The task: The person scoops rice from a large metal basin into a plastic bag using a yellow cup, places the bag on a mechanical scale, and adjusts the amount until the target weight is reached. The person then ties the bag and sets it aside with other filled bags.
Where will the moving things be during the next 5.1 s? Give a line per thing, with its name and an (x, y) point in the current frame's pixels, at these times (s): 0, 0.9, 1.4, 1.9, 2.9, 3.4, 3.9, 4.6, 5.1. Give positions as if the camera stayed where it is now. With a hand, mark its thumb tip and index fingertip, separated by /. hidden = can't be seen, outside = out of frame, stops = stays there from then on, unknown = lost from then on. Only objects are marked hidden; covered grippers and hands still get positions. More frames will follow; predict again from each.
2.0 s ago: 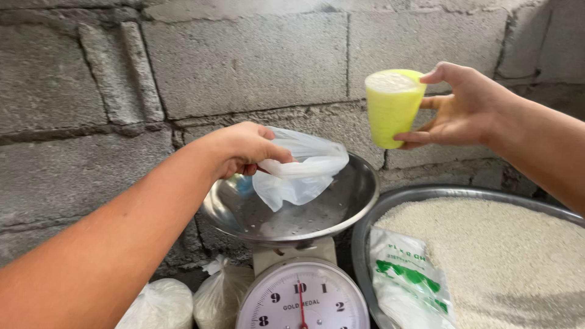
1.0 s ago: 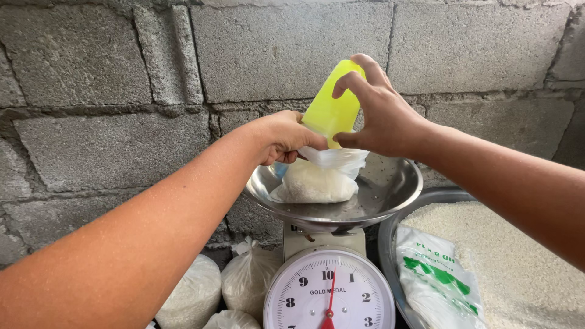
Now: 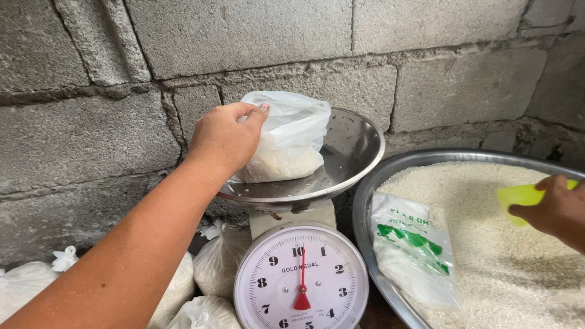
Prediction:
yellow plastic cup: (528, 201) (486, 240) (476, 226) (480, 203) (318, 77) (283, 66) (323, 100) (330, 101) (365, 79)
open translucent plastic rice bag: (285, 139) (283, 141) (284, 141) (283, 140) (275, 148) (277, 148) (290, 148) (284, 151) (283, 143)
left hand: (266, 111)/(257, 115) (266, 111)/(258, 118) (266, 111)/(260, 120) (270, 114)/(259, 122) (284, 125)/(271, 105) (275, 115)/(267, 94) (270, 113)/(250, 101) (255, 109)/(251, 114) (256, 112)/(252, 113)
right hand: (511, 211)/(547, 192) (470, 230)/(494, 231) (484, 214)/(494, 220) (498, 196)/(500, 205) (316, 53)/(344, 52) (291, 113)/(295, 59) (317, 112)/(351, 87) (322, 113)/(358, 95) (374, 77)/(397, 78)

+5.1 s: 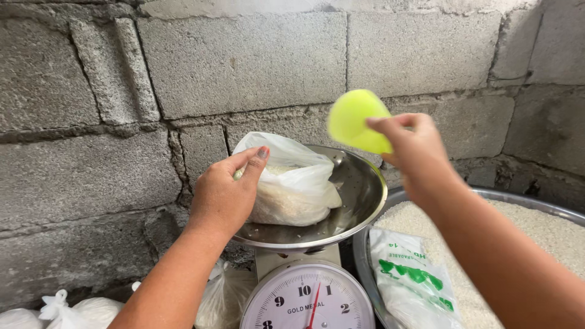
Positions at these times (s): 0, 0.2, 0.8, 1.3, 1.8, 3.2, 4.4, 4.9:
yellow plastic cup: (362, 122) (436, 155) (561, 265) (509, 288) (503, 289) (402, 124) (314, 113) (440, 162)
left hand: (265, 152)/(259, 152) (267, 155)/(260, 150) (267, 155)/(260, 155) (266, 158)/(256, 157) (267, 158)/(257, 158) (272, 174)/(259, 167) (279, 123)/(239, 110) (437, 198)/(431, 157)
right hand: (371, 121)/(390, 121) (452, 151)/(469, 163) (548, 281)/(560, 253) (501, 295)/(527, 278) (481, 276)/(502, 278) (420, 99)/(420, 117) (317, 117)/(338, 111) (462, 167)/(440, 171)

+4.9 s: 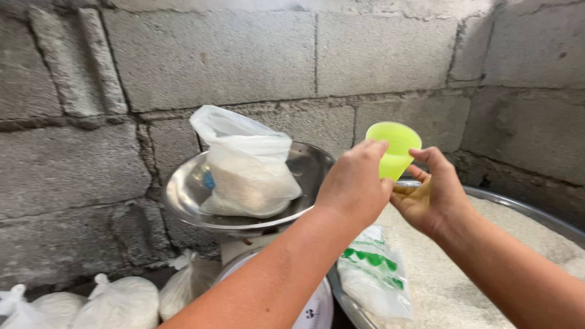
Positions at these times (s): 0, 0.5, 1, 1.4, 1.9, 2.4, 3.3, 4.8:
yellow plastic cup: (393, 150) (381, 176) (374, 192) (377, 198) (389, 210) (405, 237) (407, 235) (452, 247)
green-printed pack of plastic bags: (373, 270) (379, 274) (407, 257) (489, 250) (511, 272) stops
left hand: (389, 181)/(384, 145) (379, 194)/(382, 191) (372, 203)/(372, 199) (373, 207)/(372, 202) (382, 231)/(381, 226) (370, 285)/(344, 233) outside/(334, 270) outside/(327, 270)
right hand: (412, 154)/(397, 160) (397, 249)/(414, 265) (433, 237)/(428, 243) (490, 204)/(486, 215) (434, 200)/(421, 228) (392, 236)/(417, 228) (401, 254)/(395, 204) (439, 263)/(477, 225)

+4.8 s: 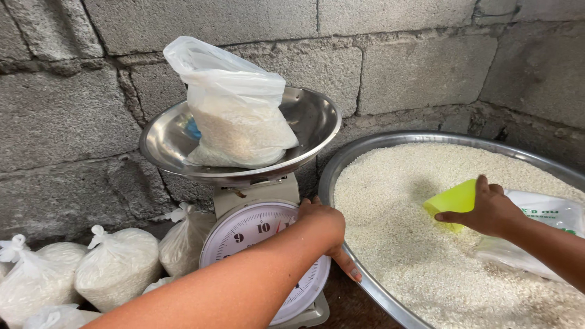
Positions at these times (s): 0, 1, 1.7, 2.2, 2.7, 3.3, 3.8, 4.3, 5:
yellow plastic cup: (454, 204) (417, 219) (377, 202) (399, 186) (360, 58) (255, 29) (199, 29) outside (397, 168)
open translucent plastic rice bag: (236, 108) (236, 108) (236, 108) (236, 108) (236, 108) (240, 130) (235, 123) (235, 121) (238, 112)
left hand: (356, 284)/(323, 225) (355, 284)/(328, 236) (341, 270)/(334, 231) (364, 271)/(337, 226) (402, 113)/(381, 135) (208, 67)/(201, 91) (231, 71)/(230, 63) (230, 68)/(223, 41) (222, 67)/(231, 62)
right hand: (439, 219)/(483, 181) (399, 220)/(429, 209) (397, 184)/(389, 200) (421, 166)/(411, 185) (394, 29)/(382, 72) (292, 2)/(317, 29) (231, 46)/(263, 29) (238, 64)/outside (403, 149)/(422, 174)

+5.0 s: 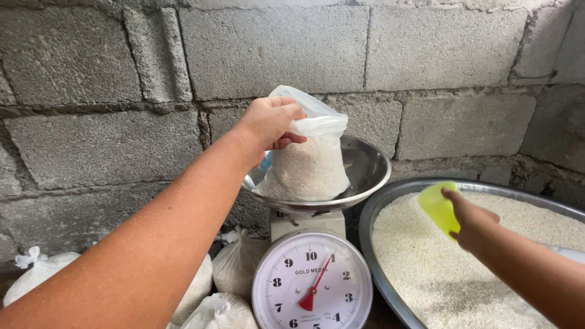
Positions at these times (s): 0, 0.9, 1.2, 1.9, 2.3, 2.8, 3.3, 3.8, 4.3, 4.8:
yellow plastic cup: (441, 208) (460, 260) (460, 260) (460, 260) (460, 260) (460, 260) (454, 262) (483, 240) (430, 256) (428, 238)
open translucent plastic rice bag: (307, 149) (306, 150) (308, 147) (305, 130) (308, 136) (311, 135) (306, 132) stops
left hand: (300, 115)/(304, 110) (293, 115)/(301, 114) (287, 101)/(293, 106) (282, 83)/(287, 83) (287, 86)/(286, 96) (286, 83)/(283, 92) (271, 76)/(276, 93) (270, 80)/(277, 97) (270, 85)/(275, 102) (273, 83)/(280, 101)
right hand: (445, 191)/(463, 217) (338, 102)/(352, 148) (347, 110)/(347, 115) (342, 83)/(341, 92) (362, 111)/(367, 123) (372, 136)/(378, 143) (444, 235)/(470, 256) (466, 246)/(511, 228) (416, 252)/(454, 259) (442, 225)/(451, 240)

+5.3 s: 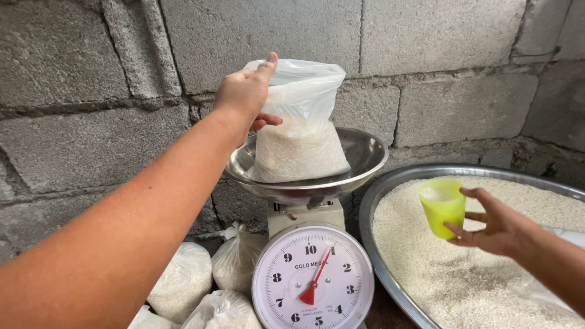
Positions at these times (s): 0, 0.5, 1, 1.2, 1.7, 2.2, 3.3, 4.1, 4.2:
yellow plastic cup: (443, 208) (404, 55) (298, 42) (290, 48) (289, 54) (297, 52) (288, 45) (297, 43) (302, 40)
left hand: (270, 61)/(266, 79) (299, 79)/(295, 78) (302, 80)/(298, 81) (301, 79)/(300, 79) (301, 78)/(299, 77) (297, 77)/(296, 73) (300, 82)/(294, 77) stops
right hand: (458, 193)/(459, 209) (423, 28)/(437, 50) (309, 33)/(347, 37) (304, 53)/(333, 45) (301, 58)/(333, 46) (310, 40)/(332, 48) (299, 56)/(332, 30) (313, 27)/(341, 40) (325, 16)/(351, 32)

